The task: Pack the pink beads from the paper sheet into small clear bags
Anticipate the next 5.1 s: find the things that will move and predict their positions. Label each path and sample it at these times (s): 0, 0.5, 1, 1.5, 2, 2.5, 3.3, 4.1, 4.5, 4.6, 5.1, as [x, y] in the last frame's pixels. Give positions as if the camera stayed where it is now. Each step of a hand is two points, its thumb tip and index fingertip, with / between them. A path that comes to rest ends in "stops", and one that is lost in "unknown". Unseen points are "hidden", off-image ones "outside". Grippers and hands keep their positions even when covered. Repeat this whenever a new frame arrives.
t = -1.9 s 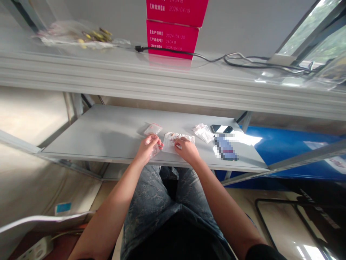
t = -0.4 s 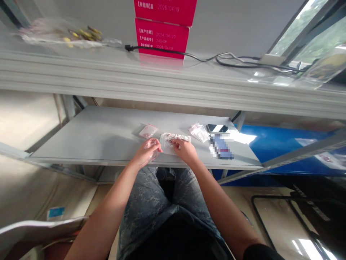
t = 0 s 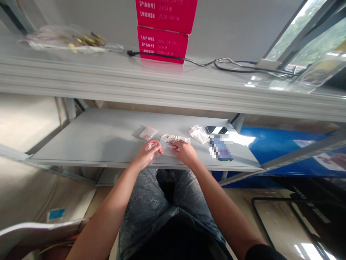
small clear zip bag: [155, 155] [155, 156] [155, 157] [180, 173] [189, 178] [188, 174] [186, 179] stops
left hand: [161, 145]/[160, 148] [161, 146]/[160, 147] [160, 145]/[160, 147] [182, 162]/[190, 164] [183, 167]/[184, 170] [180, 165]/[178, 167] [183, 172]/[182, 176] [182, 174]/[183, 176] [181, 175]/[182, 177] stops
right hand: [174, 148]/[171, 146] [171, 141]/[170, 142] [168, 140]/[166, 142] [186, 171]/[182, 168] [188, 174]/[185, 180] [189, 170]/[185, 175] [186, 174]/[185, 174] stops

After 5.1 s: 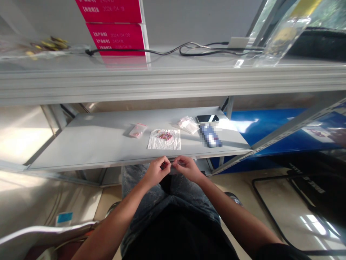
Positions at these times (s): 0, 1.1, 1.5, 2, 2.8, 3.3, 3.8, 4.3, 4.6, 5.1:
small clear zip bag: [174, 168] [172, 164] [177, 166] [143, 135] [139, 132] stops
small clear zip bag: hidden hidden hidden hidden hidden [182, 123] [178, 135] [166, 167] [166, 167] [164, 171]
left hand: [169, 165]/[169, 168] [166, 160]/[164, 163] [170, 162]/[169, 163] [143, 128]/[142, 127] [144, 132]/[142, 133] [144, 140]/[146, 145] [145, 142]/[147, 146] [170, 170]/[173, 162] [169, 169]/[172, 165] [167, 176]/[168, 167]
right hand: [174, 164]/[175, 166] [178, 159]/[179, 161] [179, 158]/[180, 160] [180, 156]/[178, 158] [180, 152]/[178, 154] [187, 123]/[184, 122] [182, 127]/[184, 129] [169, 169]/[169, 169] [169, 173]/[168, 173] [169, 175]/[166, 175]

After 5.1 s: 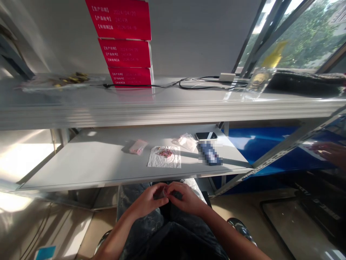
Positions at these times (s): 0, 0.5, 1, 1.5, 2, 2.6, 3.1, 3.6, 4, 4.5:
small clear zip bag: [164, 191] [163, 201] [161, 196] [159, 190] [152, 160] [149, 160] stops
left hand: [168, 198]/[169, 187] [165, 207]/[171, 196] [166, 214]/[174, 204] [160, 190]/[162, 187] [153, 162]/[153, 158] [151, 161]/[150, 157] [150, 160]/[149, 155] stops
right hand: [170, 197]/[166, 197] [171, 210]/[158, 203] [169, 223]/[164, 215] [174, 202]/[164, 195] [171, 155]/[169, 156] [162, 148]/[160, 148] [152, 155]/[150, 155] [159, 154]/[158, 155] [153, 148]/[153, 150] [162, 154]/[162, 155]

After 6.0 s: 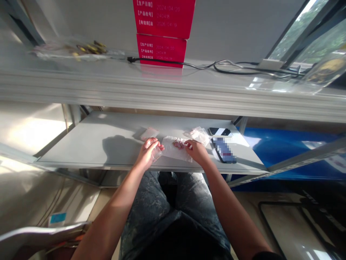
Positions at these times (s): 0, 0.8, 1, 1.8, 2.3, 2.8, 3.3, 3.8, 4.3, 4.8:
left hand: [158, 142]/[156, 140] [160, 143]/[158, 142] [161, 144]/[158, 142] [168, 151]/[166, 148] [162, 145]/[163, 142] [162, 145]/[161, 145] [162, 145]/[161, 145] [163, 146]/[162, 146] [163, 147]/[163, 144] [162, 144]/[163, 142]
right hand: [187, 147]/[184, 145] [188, 148]/[186, 147] [187, 149]/[187, 149] [168, 140]/[166, 140] [185, 144]/[184, 146] [185, 149]/[183, 148] [188, 149]/[185, 147] [186, 148]/[186, 148] [171, 141]/[169, 142] [187, 149]/[184, 147]

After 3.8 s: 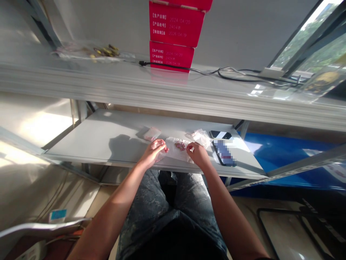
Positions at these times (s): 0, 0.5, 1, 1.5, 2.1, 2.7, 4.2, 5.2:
small clear zip bag: [161, 154] [161, 154] [161, 153] [161, 153] [161, 153] [171, 151] [186, 180] [186, 185]
left hand: [166, 145]/[164, 145] [166, 145]/[165, 143] [164, 143]/[165, 141] [164, 143]/[165, 141] [167, 146]/[166, 143] [171, 146]/[171, 144] [182, 173]/[181, 174] [183, 179]/[183, 181]
right hand: [188, 148]/[187, 149] [173, 140]/[171, 142] [188, 149]/[185, 148] [188, 152]/[186, 151] [167, 137]/[167, 139] [188, 171]/[187, 173] [188, 179]/[185, 179] [186, 179]/[185, 181]

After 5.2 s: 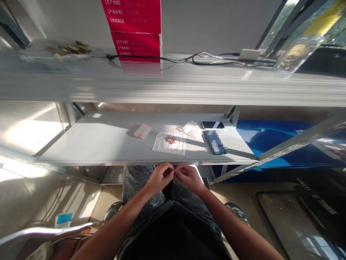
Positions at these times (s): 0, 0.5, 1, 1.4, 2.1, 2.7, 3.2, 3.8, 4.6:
small clear zip bag: [176, 177] [176, 177] [177, 178] [175, 177] [176, 177] [177, 175] [175, 171] [173, 168] [153, 148]
left hand: [173, 172]/[174, 173] [172, 170]/[172, 173] [173, 171]/[173, 174] [173, 170]/[172, 174] [173, 170]/[173, 174] [173, 168]/[171, 172] [170, 164]/[170, 168] [168, 162]/[168, 166] [149, 143]/[150, 144]
right hand: [175, 172]/[176, 173] [175, 171]/[175, 171] [175, 172]/[176, 174] [175, 171]/[177, 173] [176, 171]/[177, 173] [178, 168]/[178, 170] [180, 165]/[176, 166] [180, 164]/[180, 167] [185, 162]/[186, 166]

